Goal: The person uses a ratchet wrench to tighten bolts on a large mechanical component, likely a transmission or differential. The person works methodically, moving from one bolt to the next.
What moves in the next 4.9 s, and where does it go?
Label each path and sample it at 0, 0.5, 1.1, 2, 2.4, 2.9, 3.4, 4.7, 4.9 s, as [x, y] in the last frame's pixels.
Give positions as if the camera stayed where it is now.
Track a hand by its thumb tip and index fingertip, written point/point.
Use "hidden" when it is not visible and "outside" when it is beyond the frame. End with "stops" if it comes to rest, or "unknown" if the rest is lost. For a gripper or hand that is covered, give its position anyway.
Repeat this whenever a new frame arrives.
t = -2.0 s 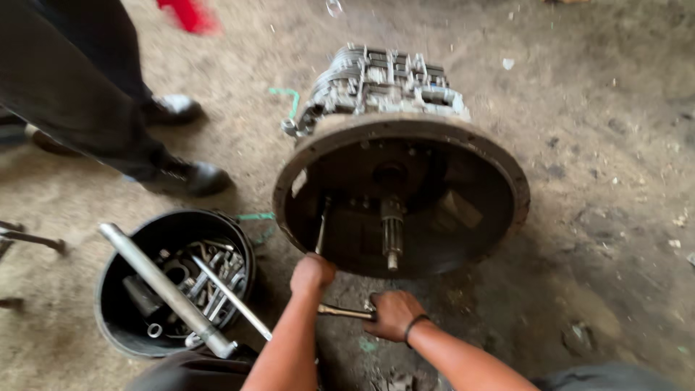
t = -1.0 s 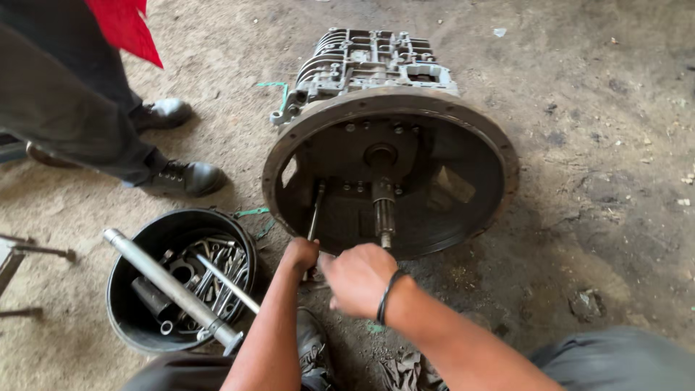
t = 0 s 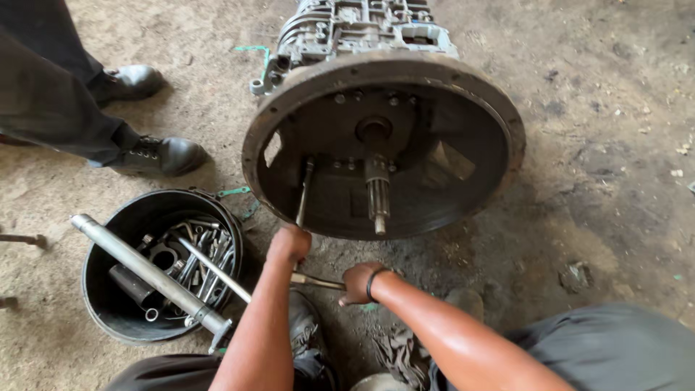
ratchet wrench with long extension and socket: [314, 281] [325, 276] [321, 284] [330, 275] [325, 283] [308, 271] [328, 281] [321, 286] [321, 289]
right hand: [344, 307]/[355, 294] [363, 285]/[368, 274] [337, 300]/[355, 293] [374, 279]/[381, 276] [346, 302]/[354, 298] [344, 269]/[347, 264] [355, 288]/[362, 287] [348, 298]/[355, 295] [351, 317]/[363, 304]

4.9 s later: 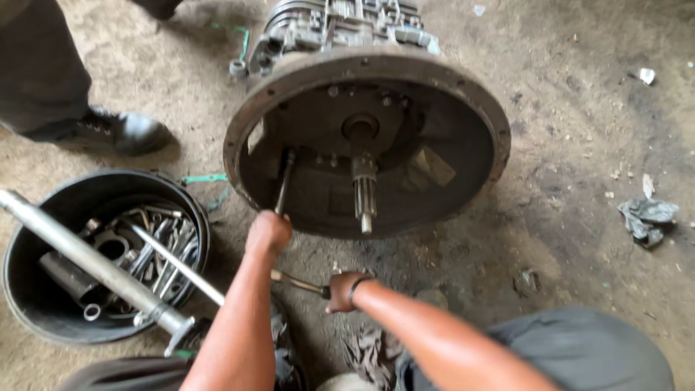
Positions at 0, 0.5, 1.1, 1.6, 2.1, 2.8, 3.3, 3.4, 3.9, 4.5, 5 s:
ratchet wrench with long extension and socket: [298, 282] [294, 270] [299, 279] [289, 188] [318, 270] [307, 257] [310, 257] [314, 261] [301, 279] [306, 265] [297, 283]
left hand: [287, 213]/[277, 221] [290, 213]/[284, 227] [291, 216]/[284, 221] [300, 212]/[295, 224] [291, 220]/[286, 219] [290, 208]/[284, 223] [298, 208]/[289, 224] [297, 211]/[288, 225] stops
right hand: [328, 312]/[340, 300] [339, 274]/[343, 272] [322, 305]/[335, 300] [287, 242]/[287, 241] [359, 282]/[372, 267] [368, 260]/[372, 253] [355, 249]/[360, 248] [359, 255]/[372, 255] [324, 305]/[335, 303] [356, 266]/[357, 270] [325, 305]/[337, 299]

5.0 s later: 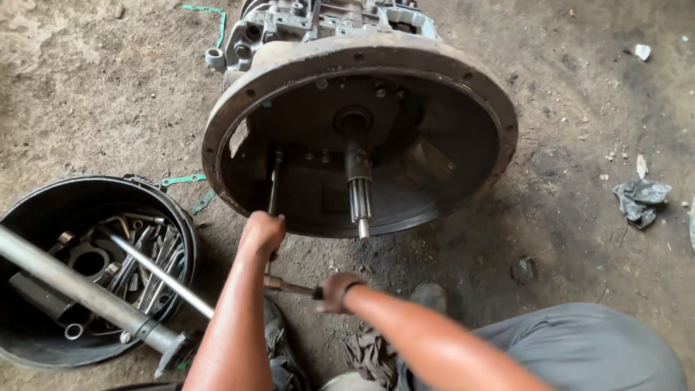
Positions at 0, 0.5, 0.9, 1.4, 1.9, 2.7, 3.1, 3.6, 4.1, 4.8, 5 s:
ratchet wrench with long extension and socket: [291, 288] [295, 280] [297, 284] [295, 264] [305, 274] [308, 273] [301, 272] [307, 282] [301, 264] [296, 287] [298, 290]
left hand: [284, 214]/[278, 232] [285, 213]/[275, 228] [280, 220]/[274, 223] [282, 210]/[277, 227] [282, 219]/[273, 230] [284, 211]/[277, 226] [286, 214]/[281, 235] [282, 230]/[278, 228] [287, 212]/[280, 229] [279, 226]/[273, 224] [280, 222]/[272, 230]
right hand: [322, 309]/[334, 301] [352, 294]/[350, 287] [326, 295]/[341, 298] [335, 268]/[344, 253] [356, 284]/[371, 277] [374, 285]/[380, 272] [349, 270]/[354, 262] [343, 295]/[349, 292] [362, 264]/[363, 257] [319, 300]/[334, 299] [334, 312]/[345, 302]

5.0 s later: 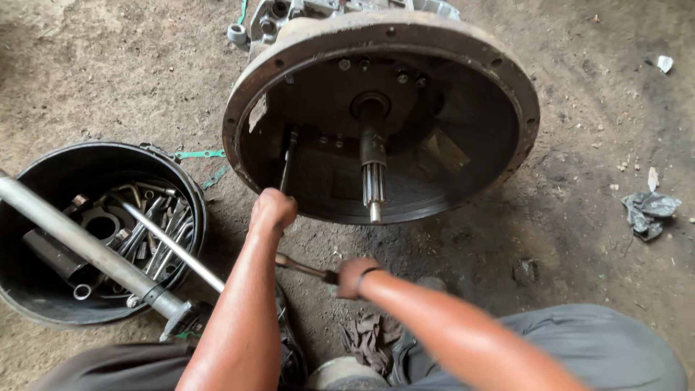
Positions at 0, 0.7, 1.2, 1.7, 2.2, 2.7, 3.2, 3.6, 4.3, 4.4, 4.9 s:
ratchet wrench with long extension and socket: [304, 269] [313, 260] [307, 267] [310, 253] [312, 266] [308, 244] [328, 254] [306, 264] [317, 258] stops
right hand: [337, 294]/[348, 286] [366, 280]/[380, 274] [353, 291]/[362, 287] [360, 262]/[368, 256] [336, 279]/[352, 279] [354, 245]/[362, 239] [378, 268]/[387, 253] [324, 286]/[340, 285] [376, 274]/[383, 265] [363, 277]/[371, 269] [375, 291]/[389, 270]

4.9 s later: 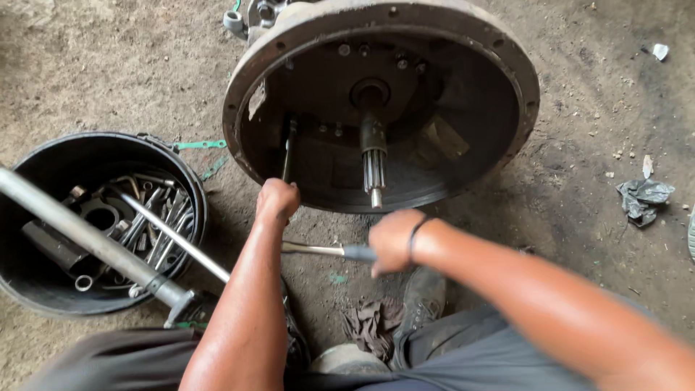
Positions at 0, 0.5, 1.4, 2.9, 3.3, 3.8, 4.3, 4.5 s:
right hand: [374, 275]/[387, 256] [361, 270]/[371, 259] [366, 244]/[373, 243] [334, 269]/[347, 268] [364, 276]/[380, 255] [373, 254]/[384, 243] [343, 272]/[352, 269] [354, 292]/[364, 277]

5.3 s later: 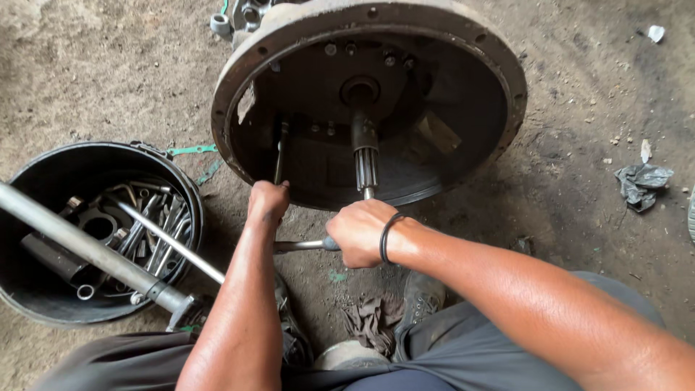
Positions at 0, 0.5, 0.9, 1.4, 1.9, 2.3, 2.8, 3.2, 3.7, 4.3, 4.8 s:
ratchet wrench with long extension and socket: [302, 245] [307, 253] [301, 255] [305, 247] [293, 241] [297, 243] [307, 249] [306, 252] [323, 252] [357, 260] [345, 253]
left hand: [288, 180]/[280, 200] [286, 191]/[274, 198] [287, 187]/[276, 194] [272, 205]/[271, 225] [272, 200]/[271, 215] [274, 199]/[277, 215] [275, 200]/[275, 227] [272, 203]/[264, 222] [291, 206]/[280, 223] [328, 216]/[319, 231] [320, 210]/[321, 228]
right hand: [357, 251]/[350, 247] [349, 268]/[352, 252] [323, 263]/[333, 260] [345, 272]/[358, 262] [349, 249]/[352, 242] [350, 245]/[349, 244] [361, 259]/[364, 244] [354, 265]/[352, 253] [365, 266]/[368, 255] [406, 282]/[410, 268] [393, 262]/[397, 245]

